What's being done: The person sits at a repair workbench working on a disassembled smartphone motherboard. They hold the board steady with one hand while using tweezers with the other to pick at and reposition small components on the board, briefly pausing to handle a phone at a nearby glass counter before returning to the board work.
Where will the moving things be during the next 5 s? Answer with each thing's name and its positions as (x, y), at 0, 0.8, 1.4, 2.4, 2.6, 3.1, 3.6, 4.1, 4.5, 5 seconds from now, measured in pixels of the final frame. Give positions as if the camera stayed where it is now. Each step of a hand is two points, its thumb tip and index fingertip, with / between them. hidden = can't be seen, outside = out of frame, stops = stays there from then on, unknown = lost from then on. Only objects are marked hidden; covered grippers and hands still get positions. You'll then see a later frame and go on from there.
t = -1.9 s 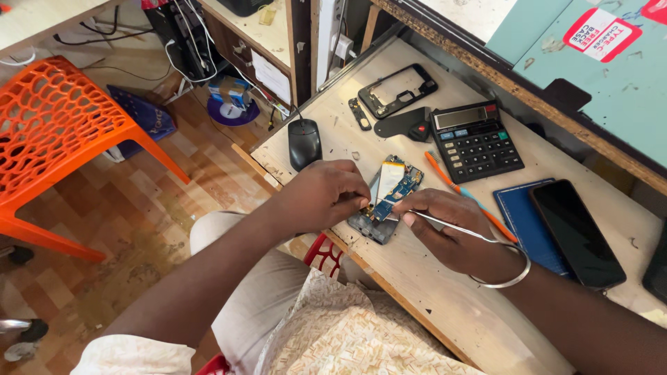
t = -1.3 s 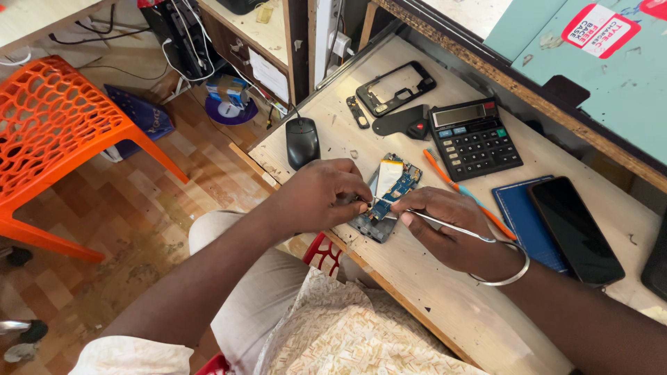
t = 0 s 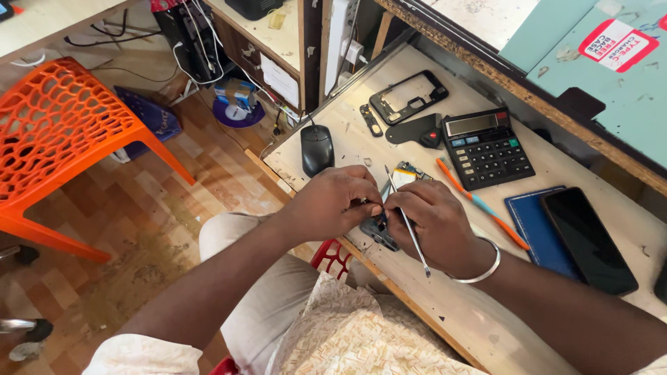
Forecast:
thin metal pry tool: (407, 223) (410, 224) (446, 226) (436, 250) (436, 250) (441, 243) (415, 234) stops
left hand: (377, 214)/(377, 206) (378, 213)/(377, 205) (374, 205)/(377, 202) (374, 199)/(372, 196) (375, 200)/(372, 196) (376, 202)/(371, 198) (377, 206)/(373, 201) (378, 209)/(376, 203) (378, 212)/(378, 207) (378, 215)/(378, 209)
right hand: (388, 212)/(389, 205) (388, 215)/(389, 205) (419, 208)/(405, 183) (400, 227)/(403, 216) (399, 227)/(402, 217) (400, 212)/(399, 202) (385, 213)/(390, 201) (385, 213)/(390, 200) (389, 217)/(392, 210) (388, 219)/(393, 212)

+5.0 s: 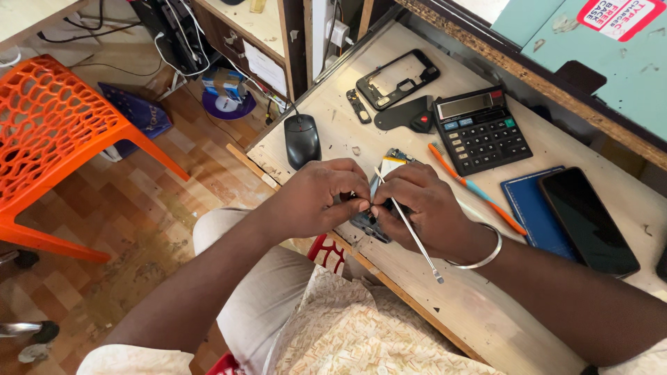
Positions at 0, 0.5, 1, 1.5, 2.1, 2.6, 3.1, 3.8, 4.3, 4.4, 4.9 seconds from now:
thin metal pry tool: (409, 226) (409, 227) (406, 227) (430, 231) (440, 235) (434, 233) (431, 232) (439, 236) (401, 233) (401, 232) (411, 236)
left hand: (365, 208)/(364, 202) (364, 207)/(365, 201) (366, 207)/(363, 200) (361, 197)/(361, 195) (363, 194)/(360, 191) (363, 195)/(360, 190) (364, 197)/(359, 193) (363, 196)/(360, 191) (366, 198)/(361, 192) (366, 198)/(362, 193) (370, 224)/(369, 195)
right hand: (377, 211)/(380, 205) (375, 210)/(380, 202) (378, 209)/(379, 203) (389, 194)/(381, 181) (390, 211)/(396, 203) (385, 214)/(394, 204) (383, 214)/(392, 204) (386, 204)/(386, 193) (370, 205)/(378, 190) (371, 203)/(379, 190) (384, 202)/(388, 192)

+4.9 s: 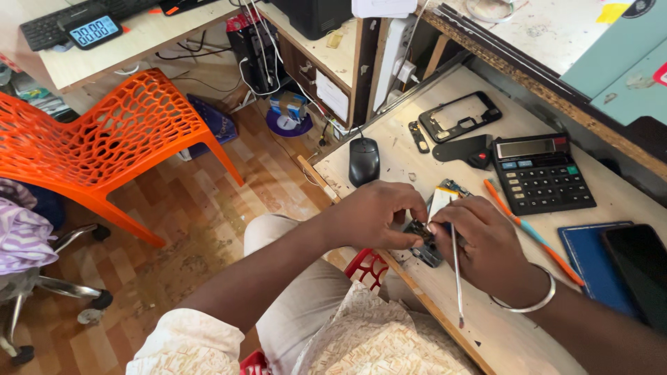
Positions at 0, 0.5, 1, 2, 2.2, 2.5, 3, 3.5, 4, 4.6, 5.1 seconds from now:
thin metal pry tool: (456, 266) (463, 274) (480, 277) (486, 260) (491, 255) (494, 254) (495, 257) (493, 258) (517, 259) (507, 273) (510, 267)
disassembled smartphone with blue motherboard: (438, 222) (436, 222) (445, 223) (415, 212) stops
left hand: (417, 248)/(419, 220) (418, 252)/(420, 226) (439, 242)/(443, 226) (449, 239)/(440, 224) (451, 233)/(442, 217) (447, 229)/(443, 217) (447, 225)/(440, 218) (442, 224)/(436, 219) (430, 210)/(428, 208) (432, 215)/(430, 213) (434, 220)/(433, 214)
right hand: (433, 229)/(439, 219) (436, 237)/(443, 224) (452, 240)/(460, 228) (455, 222)/(459, 212) (454, 226)/(456, 216) (452, 226)/(452, 218) (450, 225)/(454, 219) (450, 226)/(451, 216) (467, 214)/(465, 199) (451, 235)/(459, 227) (452, 230)/(457, 221)

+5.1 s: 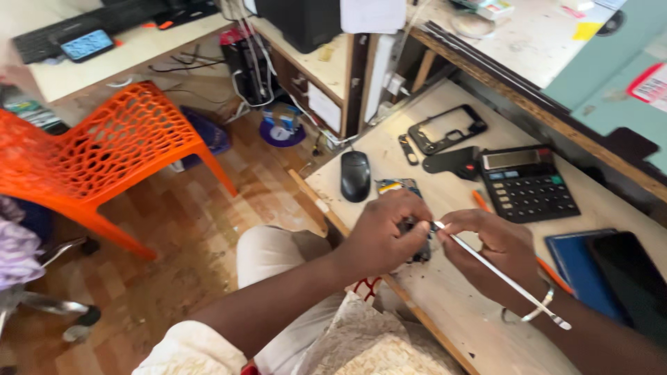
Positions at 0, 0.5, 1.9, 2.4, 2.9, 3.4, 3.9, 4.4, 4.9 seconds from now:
thin metal pry tool: (501, 274) (483, 273) (477, 285) (494, 270) (503, 270) (512, 268) (525, 294) (501, 270) (482, 274)
left hand: (426, 228)/(425, 222) (433, 237)/(428, 229) (435, 240)/(432, 233) (433, 233)/(429, 224) (432, 231)/(430, 224) (429, 229)/(427, 224) (423, 220)/(419, 217) stops
right hand: (444, 238)/(449, 229) (443, 235)/(444, 223) (446, 235)/(446, 228) (442, 232)/(443, 223) (445, 232)/(442, 224) (456, 222)/(440, 214) (461, 236)/(468, 232) (457, 240)/(462, 232) (444, 243)/(455, 237)

